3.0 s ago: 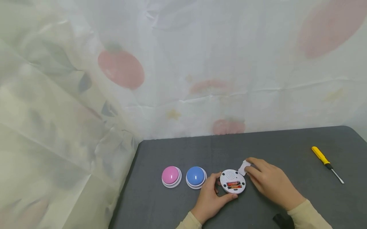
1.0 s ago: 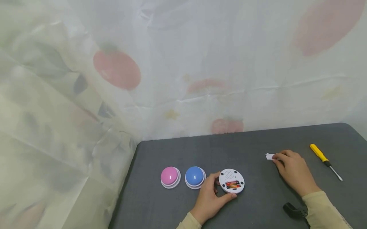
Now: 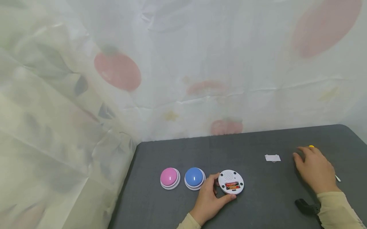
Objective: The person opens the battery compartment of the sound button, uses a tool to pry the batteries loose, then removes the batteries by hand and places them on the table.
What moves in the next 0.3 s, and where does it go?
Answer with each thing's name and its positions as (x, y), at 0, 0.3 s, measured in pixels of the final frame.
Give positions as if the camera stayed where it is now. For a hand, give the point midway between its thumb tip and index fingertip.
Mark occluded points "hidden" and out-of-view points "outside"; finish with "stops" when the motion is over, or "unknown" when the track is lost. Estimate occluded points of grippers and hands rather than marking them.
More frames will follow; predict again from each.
right hand: (294, 154) (310, 154)

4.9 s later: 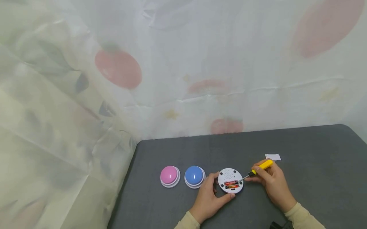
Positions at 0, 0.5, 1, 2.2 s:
red and black battery: (232, 186) (232, 186) (232, 186) (243, 179)

